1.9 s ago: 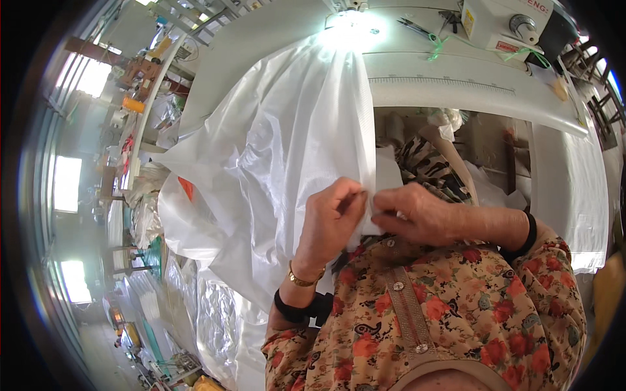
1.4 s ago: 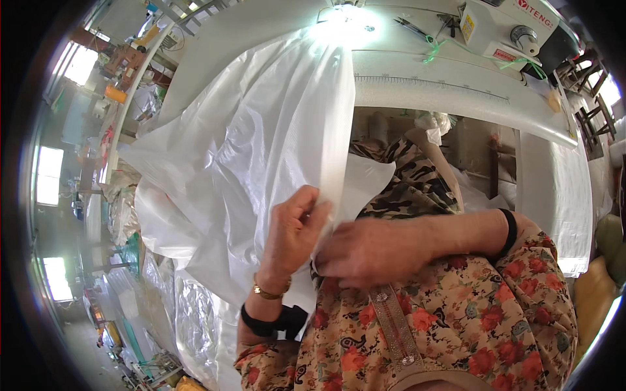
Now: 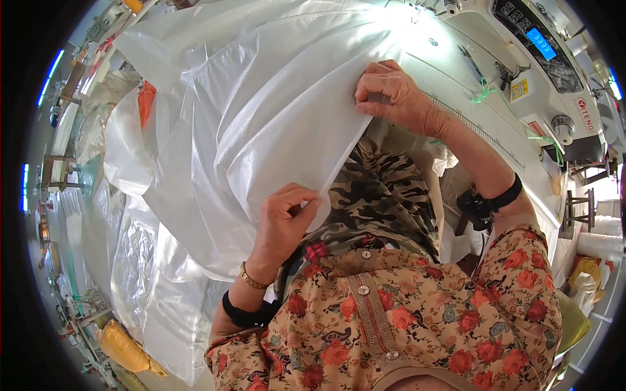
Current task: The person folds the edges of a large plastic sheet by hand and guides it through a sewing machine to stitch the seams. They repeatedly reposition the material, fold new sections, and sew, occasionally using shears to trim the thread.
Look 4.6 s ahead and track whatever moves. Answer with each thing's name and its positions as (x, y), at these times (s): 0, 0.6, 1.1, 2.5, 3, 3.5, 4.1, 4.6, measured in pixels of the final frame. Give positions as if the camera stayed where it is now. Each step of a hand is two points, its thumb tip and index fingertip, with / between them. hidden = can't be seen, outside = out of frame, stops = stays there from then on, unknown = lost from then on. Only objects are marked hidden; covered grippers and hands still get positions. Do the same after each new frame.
large white plastic sheet: (256, 132) (248, 133) (250, 114) (287, 51) (272, 31) (267, 75) (271, 78) (287, 107)
left hand: (315, 202)/(317, 191) (321, 192)/(313, 176) (294, 174)/(296, 168) (364, 135)/(356, 137) (393, 42)/(385, 41) (313, 182)/(293, 149) (237, 219)/(233, 213) (171, 189)/(178, 191)
right hand: (361, 110)/(368, 101) (340, 158)/(345, 142) (365, 103)/(376, 92) (386, 60)/(407, 44) (393, 55)/(398, 41) (409, 58)/(411, 31) (344, 112)/(361, 109) (391, 221)/(367, 212)

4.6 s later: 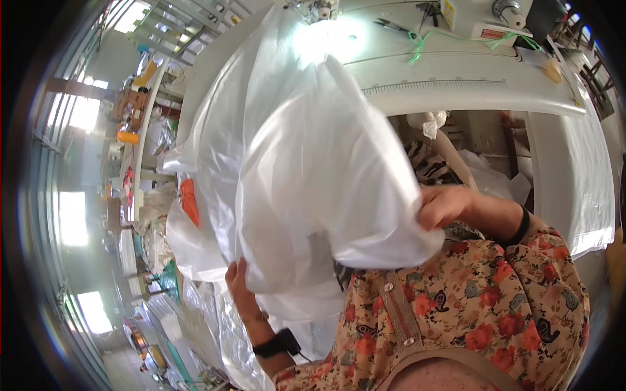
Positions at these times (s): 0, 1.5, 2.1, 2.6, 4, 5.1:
large white plastic sheet: (289, 166) (280, 193) (284, 185) (290, 182) (290, 187) (299, 179)
left hand: (239, 263)/(246, 261) (325, 267)/(320, 265) (294, 286)/(293, 285) (214, 263)/(215, 265) (316, 209)/(306, 215) (344, 210)/(344, 219)
right hand: (408, 215)/(387, 216) (287, 212)/(284, 214) (286, 199)/(288, 204) (333, 233)/(338, 243) (358, 251)/(360, 254) (436, 154)/(438, 134)

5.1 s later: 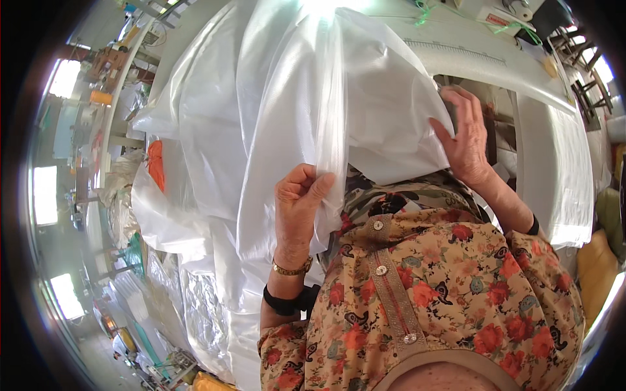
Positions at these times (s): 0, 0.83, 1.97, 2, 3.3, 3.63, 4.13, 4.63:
large white plastic sheet: (279, 132) (254, 139) (226, 89) (226, 91) (236, 171) (237, 168) (239, 158) (240, 142)
left hand: (328, 170)/(326, 182) (328, 174)/(329, 172) (293, 161)/(299, 158) (302, 173)/(308, 170) (322, 166)/(314, 158) (307, 165)/(305, 161) (316, 171)/(315, 159) (345, 168)/(341, 171)
right hand: (434, 122)/(439, 101) (347, 218)/(351, 207) (251, 173)/(249, 163) (256, 173)/(253, 163) (332, 125)/(327, 115) (331, 105)/(331, 97) (340, 65)/(336, 51) (337, 24)/(342, 2)

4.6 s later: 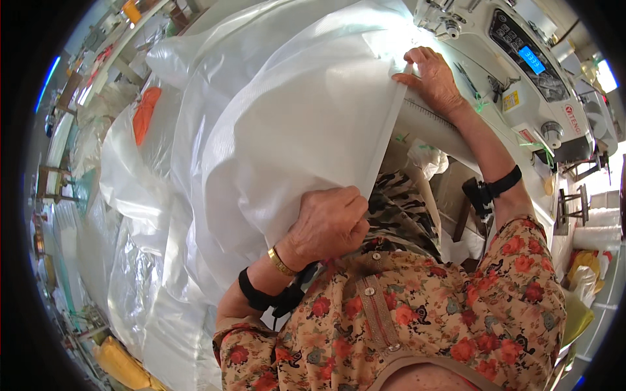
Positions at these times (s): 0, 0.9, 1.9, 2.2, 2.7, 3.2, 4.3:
large white plastic sheet: (259, 142) (262, 93) (274, 94) (262, 96) (292, 72) (281, 81) (308, 98)
left hand: (353, 213)/(351, 215) (396, 111)/(393, 113) (296, 205)/(283, 190) (297, 188)/(290, 178) (145, 148)/(127, 134) (170, 135)/(148, 120) (249, 184)/(253, 148)
right hand: (394, 76)/(408, 58) (395, 80)/(408, 57) (405, 72)/(410, 70) (402, 92)/(396, 81) (390, 79)/(383, 83) (393, 116)/(383, 131) (324, 230)/(296, 233)

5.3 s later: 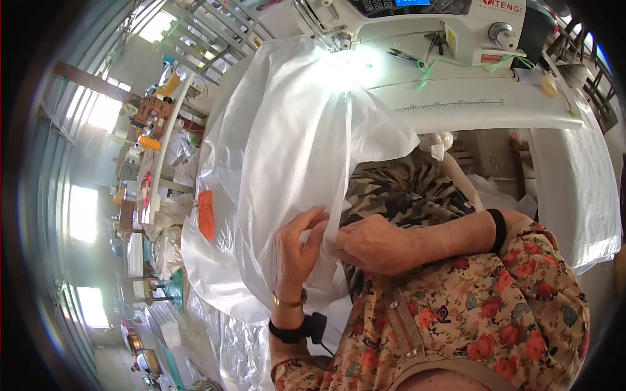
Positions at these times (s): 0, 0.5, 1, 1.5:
left hand: (321, 221)/(320, 211) (319, 181)/(323, 181) (322, 166)/(319, 173) (352, 188)/(354, 192)
right hand: (340, 253)/(347, 244) (359, 154)/(364, 130) (351, 166)/(351, 171) (361, 243)/(367, 233)

